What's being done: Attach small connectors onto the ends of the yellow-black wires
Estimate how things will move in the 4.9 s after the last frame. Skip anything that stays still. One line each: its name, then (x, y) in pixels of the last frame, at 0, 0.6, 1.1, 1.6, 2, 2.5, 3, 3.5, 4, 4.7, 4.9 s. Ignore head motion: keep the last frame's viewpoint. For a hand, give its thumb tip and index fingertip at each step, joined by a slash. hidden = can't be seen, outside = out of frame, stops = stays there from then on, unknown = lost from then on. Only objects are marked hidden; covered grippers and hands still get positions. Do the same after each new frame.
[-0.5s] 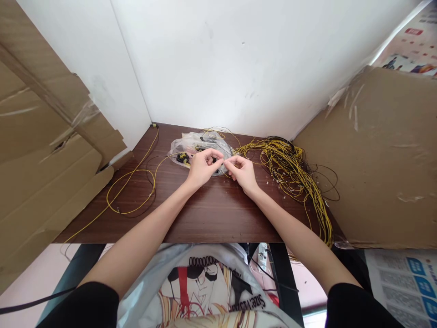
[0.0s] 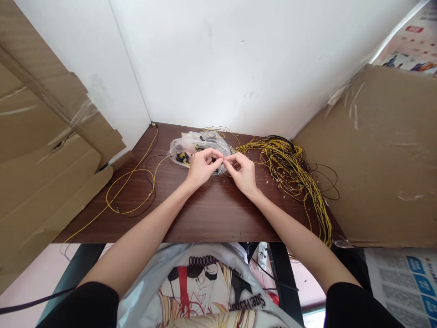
small black connector sleeve: hidden hidden hidden hidden hidden hidden (220, 153) (213, 147) (222, 155) (224, 159) (225, 160)
left hand: (222, 160)/(222, 160) (219, 159)/(224, 159) (237, 175)/(245, 154) (214, 157)/(220, 156) (210, 160)/(217, 163) (224, 164)/(223, 162) (220, 153)/(221, 156) (215, 145)/(216, 149) (222, 158)/(223, 154) (222, 161)/(227, 158) (223, 162)/(227, 159)
right hand: (225, 161)/(224, 164) (224, 161)/(225, 164) (227, 168)/(224, 173) (234, 158)/(231, 160) (232, 160)/(230, 162) (226, 163)/(226, 164) stops

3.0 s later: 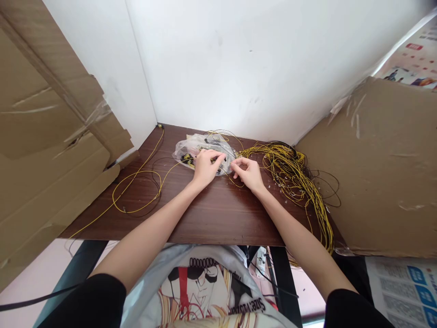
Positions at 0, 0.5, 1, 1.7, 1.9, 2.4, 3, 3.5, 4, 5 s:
small black connector sleeve: (225, 156) (218, 150) (226, 158) (228, 162) (229, 163) (230, 166) (229, 164) stops
left hand: (225, 155)/(226, 159) (220, 148)/(221, 152) (227, 161)/(227, 157) (226, 164)/(231, 161) (227, 165)/(231, 162) (228, 167)/(232, 167) (229, 164)/(232, 164) stops

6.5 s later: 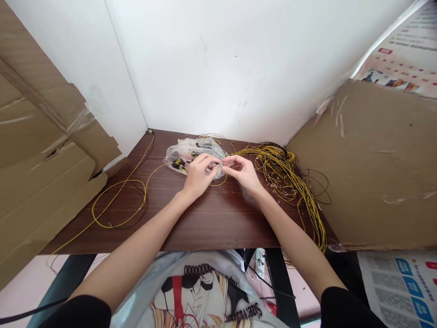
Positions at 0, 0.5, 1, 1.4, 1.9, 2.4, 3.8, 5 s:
yellow-black wire pair: (145, 190) (142, 193) (142, 193) (142, 193) (148, 205) (145, 208) (151, 197) (119, 211)
right hand: (221, 169)/(222, 163) (223, 164)/(223, 167) (223, 163)/(224, 171) (229, 162)/(231, 167) (276, 137)/(272, 146) (235, 159)/(232, 153) (231, 161)/(231, 162) (235, 158)/(239, 166)

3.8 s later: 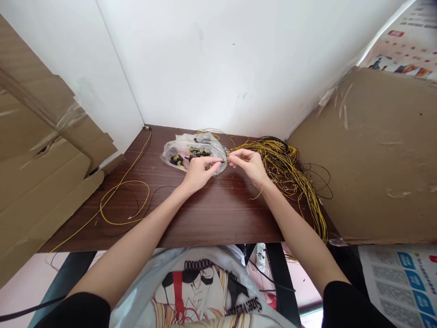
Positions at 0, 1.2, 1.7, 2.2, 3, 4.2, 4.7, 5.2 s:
yellow-black wire pair: (148, 194) (115, 209) (119, 210) (126, 210) (244, 150) (261, 139) (281, 138) (260, 127)
right hand: (230, 157)/(229, 157) (234, 153)/(238, 162) (225, 161)/(226, 164) (223, 161)/(227, 166) (280, 131)/(280, 143) (257, 142)/(258, 146) (281, 133)/(277, 137) (230, 159)/(230, 157)

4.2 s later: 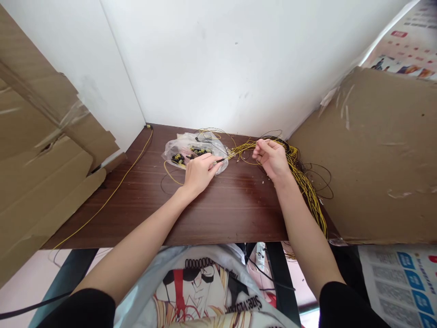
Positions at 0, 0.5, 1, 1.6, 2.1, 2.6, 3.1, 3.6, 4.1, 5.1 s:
yellow-black wire pair: (263, 138) (282, 137) (262, 127) (262, 126) (267, 128) (269, 127) (280, 129) (282, 134) (288, 137) (256, 138)
small black connector sleeve: (220, 161) (218, 160) (221, 161) (220, 159) (220, 158) (219, 158) (214, 155) (215, 155) (216, 157) (216, 160)
left hand: (222, 163)/(223, 159) (220, 162)/(222, 159) (222, 165)/(224, 160) (220, 161)/(222, 159) (219, 160)/(221, 157) (219, 160)/(221, 158) (213, 157)/(216, 156) (214, 158)/(216, 156) (215, 159)/(217, 159) (216, 162)/(218, 160)
right hand: (259, 141)/(259, 146) (283, 132)/(279, 137) (232, 158)/(231, 157) (235, 154)/(234, 155) (243, 149)/(242, 150) (243, 149)/(243, 150) (255, 143)/(254, 145) (270, 137)/(270, 139) (289, 132)/(289, 136) (228, 161)/(231, 163)

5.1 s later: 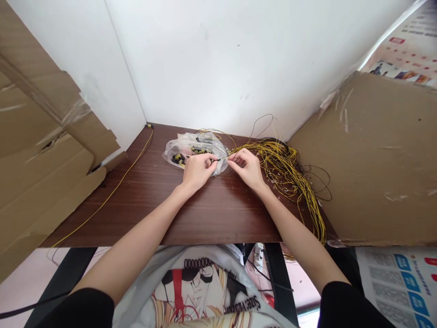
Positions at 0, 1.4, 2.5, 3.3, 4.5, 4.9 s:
yellow-black wire pair: (256, 139) (253, 147) (250, 162) (236, 183) (240, 189) (238, 187)
left hand: (216, 163)/(218, 161) (217, 162)/(219, 160) (221, 162)/(226, 159) (220, 158)/(216, 150) (223, 161)/(225, 152) (223, 159)/(222, 152)
right hand: (229, 161)/(231, 164) (229, 163)/(231, 163) (224, 163)/(220, 160) (221, 166)/(225, 171) stops

